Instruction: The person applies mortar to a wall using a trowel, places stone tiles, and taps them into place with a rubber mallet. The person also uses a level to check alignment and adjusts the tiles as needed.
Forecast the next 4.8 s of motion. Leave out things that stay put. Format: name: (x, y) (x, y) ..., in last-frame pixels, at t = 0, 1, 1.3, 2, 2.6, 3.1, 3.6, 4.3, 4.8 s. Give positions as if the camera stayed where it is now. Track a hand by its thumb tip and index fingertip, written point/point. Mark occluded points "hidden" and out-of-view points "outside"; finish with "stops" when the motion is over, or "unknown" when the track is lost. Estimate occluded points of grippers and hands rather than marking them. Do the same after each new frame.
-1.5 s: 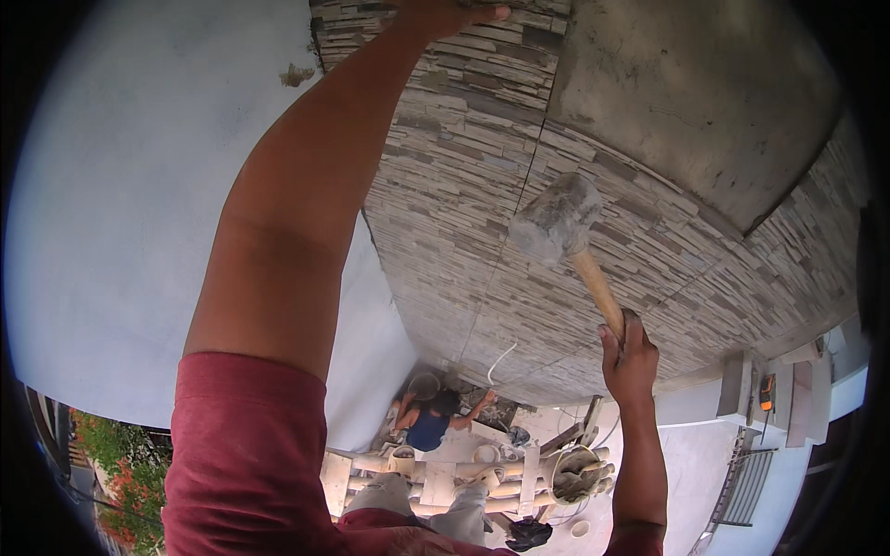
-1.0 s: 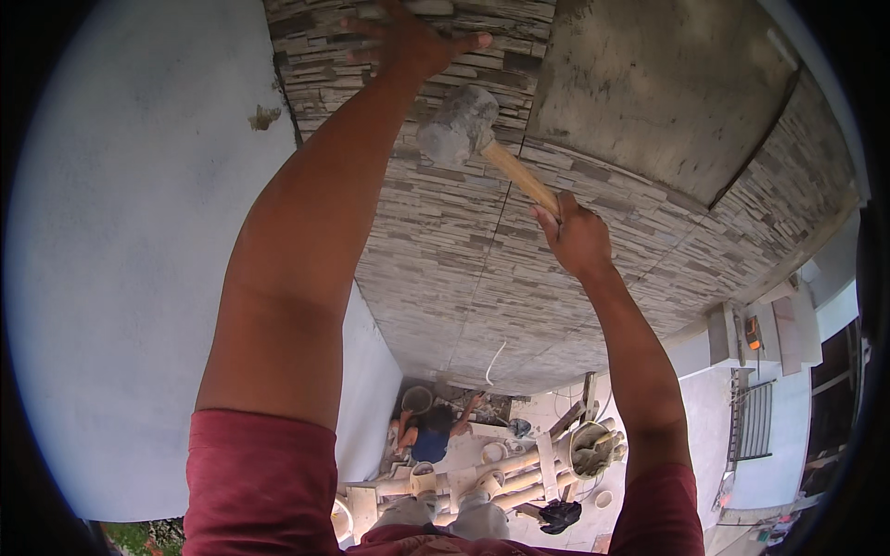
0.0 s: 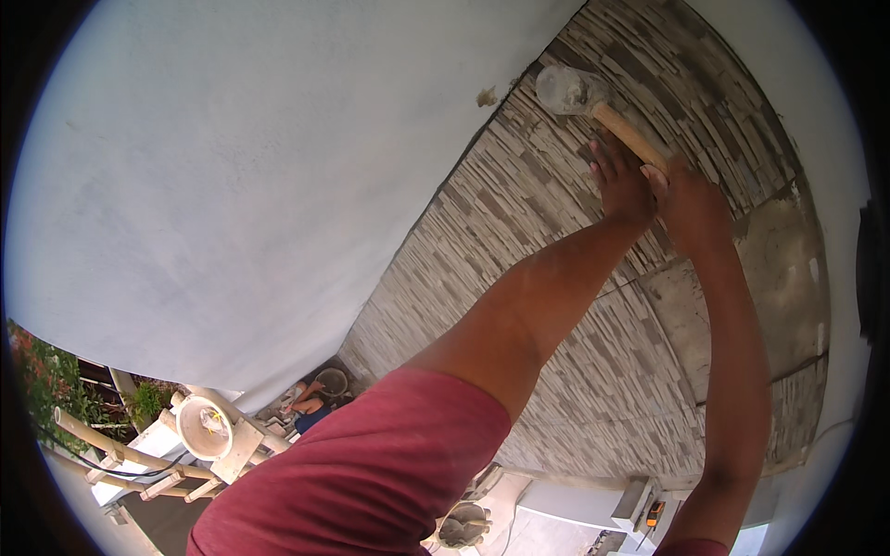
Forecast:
rubber mallet with wooden handle: (598, 110) (652, 24) (643, 36) (655, 123) (680, 239) (589, 282) (596, 272) (612, 268) (553, 259)
left hand: (647, 196)/(614, 139) (664, 219)/(614, 137) (665, 220)/(614, 139) (635, 221)/(607, 136) (619, 216)/(596, 135) (599, 182)/(639, 109) (594, 176)/(634, 104) (571, 164)/(622, 107) (504, 115)/(562, 95)
right hand: (649, 169)/(675, 177) (693, 108)/(709, 136) (694, 124)/(715, 147) (700, 184)/(725, 206) (695, 305)/(712, 316) (582, 327)/(598, 334) (590, 307)/(604, 320) (601, 311)/(613, 328) (563, 293)/(577, 306)

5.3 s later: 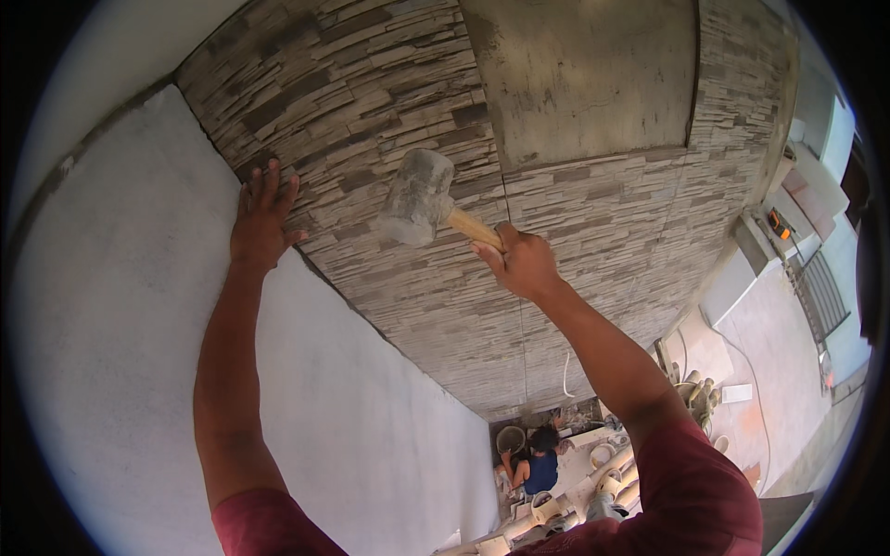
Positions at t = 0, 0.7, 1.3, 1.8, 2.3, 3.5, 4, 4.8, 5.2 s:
rubber mallet with wooden handle: (449, 215) (457, 148) (347, 46) (246, 92) (227, 106) (475, 113) (521, 173) (519, 205) (481, 235)
left hand: (298, 232)/(291, 174) (300, 238)/(292, 178) (303, 243)/(296, 180) (313, 242)/(306, 172) unknown
right hand: (476, 250)/(502, 243) (474, 184)/(492, 192) (380, 89)/(413, 104) (284, 106)/(336, 105) (251, 123)/(303, 113) (515, 146)/(542, 134) (549, 184)/(570, 169) (529, 239)/(550, 241) (509, 252)/(531, 241)

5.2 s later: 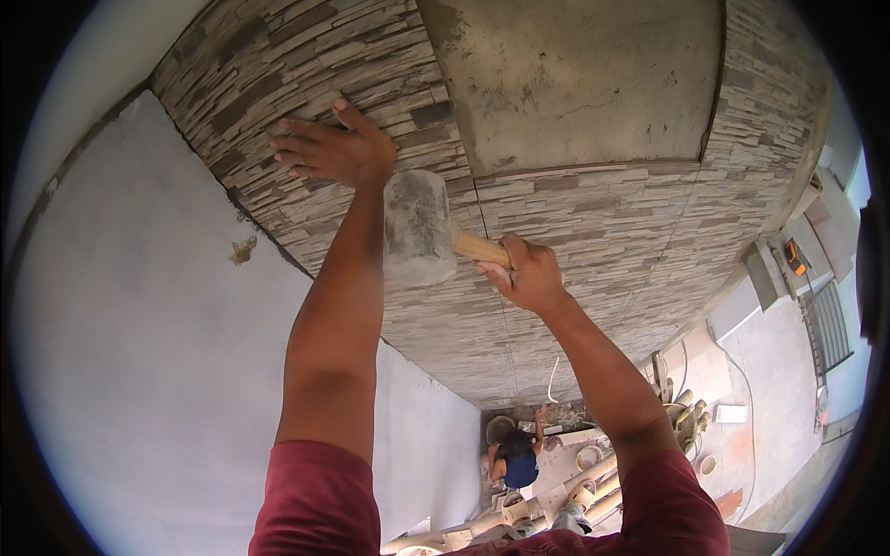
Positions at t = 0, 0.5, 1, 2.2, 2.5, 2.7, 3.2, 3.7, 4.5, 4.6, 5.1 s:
rubber mallet with wooden handle: (451, 240) (335, 278) (313, 241) (392, 100) (360, 88) (325, 82) (579, 443) outside (820, 308) (825, 279) (810, 247)
left hand: (338, 97)/(280, 126) (427, 96)/(319, 122) (434, 96)/(326, 120) (393, 136)/(330, 120) (382, 135)/(321, 128) (369, 148)/(316, 123) (350, 140)/(323, 110) (343, 119)/(309, 90) (733, 279)/(703, 261) (764, 286)/(741, 279) (758, 278)/(740, 279)
right hand: (478, 261)/(505, 251) (401, 292)/(415, 282) (354, 271)/(369, 256) (429, 158)/(466, 162) (398, 139)/(448, 142) (365, 136)/(412, 137) (580, 470)/(583, 480) outside (804, 360)/(804, 354) (820, 315)/(821, 309) (815, 284)/(816, 277)

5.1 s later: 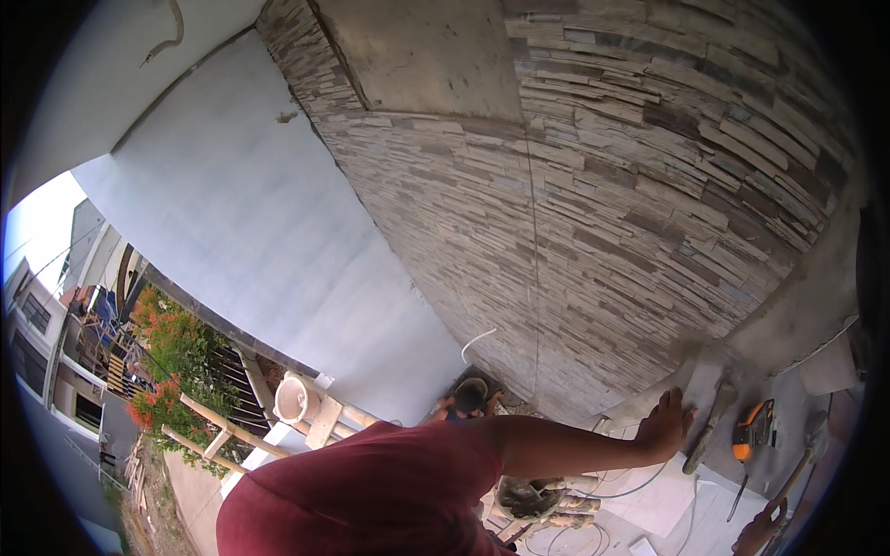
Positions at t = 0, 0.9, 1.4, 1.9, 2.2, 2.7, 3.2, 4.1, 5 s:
rubber mallet with wooden handle: (807, 459) (767, 510) (733, 544) (567, 524) (566, 468) (537, 469) (508, 469) (469, 481) (374, 525)
left hand: (694, 410)/(676, 392) (694, 412)/(676, 391) (699, 413)/(683, 391) (487, 325)/(481, 328) (389, 364)/(382, 367) (99, 251)/(109, 246) unknown
right hand: (769, 509)/(780, 503) (781, 504)/(781, 505) (686, 548)/(682, 548) (540, 533)/(535, 538) (548, 489)/(549, 500) (537, 428)/(542, 437) (499, 481)/(505, 489) (458, 485)/(460, 494) (360, 512)/(361, 525)

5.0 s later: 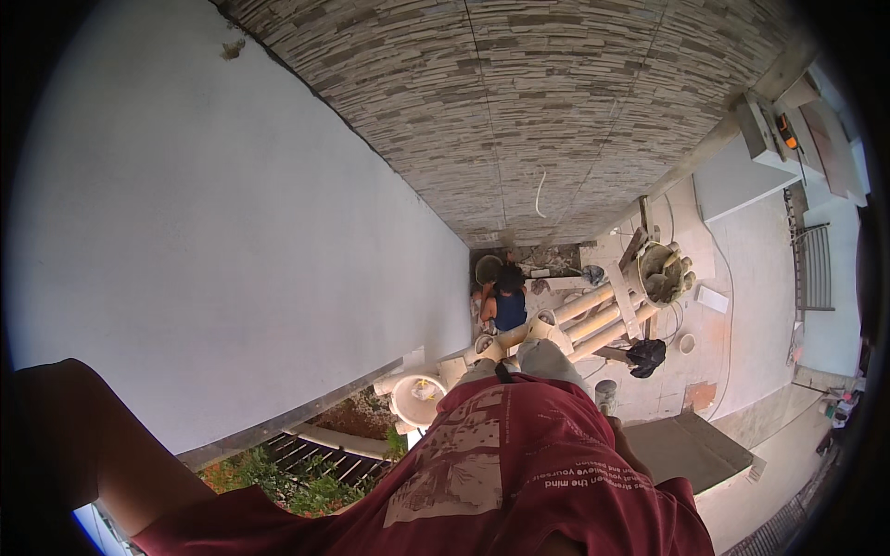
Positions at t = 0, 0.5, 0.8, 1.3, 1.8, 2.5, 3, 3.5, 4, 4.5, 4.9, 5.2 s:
rubber mallet with wooden handle: (608, 406) (610, 337) (560, 306) (393, 40) outside outside (344, 0) outside outside outside (360, 1) outside
right hand: (591, 410)/(596, 420) (599, 352)/(599, 363) (553, 340)/(557, 348) (425, 87)/(451, 82) (407, 15)/(438, 20) (418, 16)/(450, 21) (388, 25)/(424, 21) (401, 22)/(438, 20) (391, 6)/(430, 2) outside (406, 26)/(441, 21) (418, 26)/(451, 25)

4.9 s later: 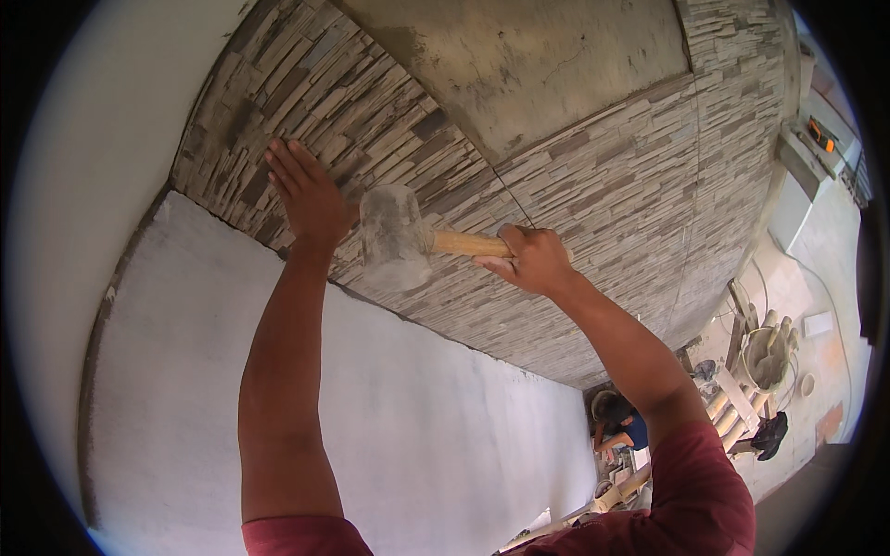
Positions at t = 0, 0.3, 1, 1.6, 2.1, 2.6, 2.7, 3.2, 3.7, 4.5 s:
rubber mallet with wooden handle: (427, 240) (451, 227) (448, 246) (446, 227) (391, 309) (404, 271) (421, 273) (442, 209) (432, 185) hidden
right hand: (481, 261)/(512, 244) (493, 256)/(523, 242) (485, 258)/(518, 243) (487, 251)/(519, 236) (443, 299)/(462, 275) (455, 278)/(479, 255) (462, 273)/(487, 248) (485, 236)/(517, 224) (464, 211)/(497, 197) unknown

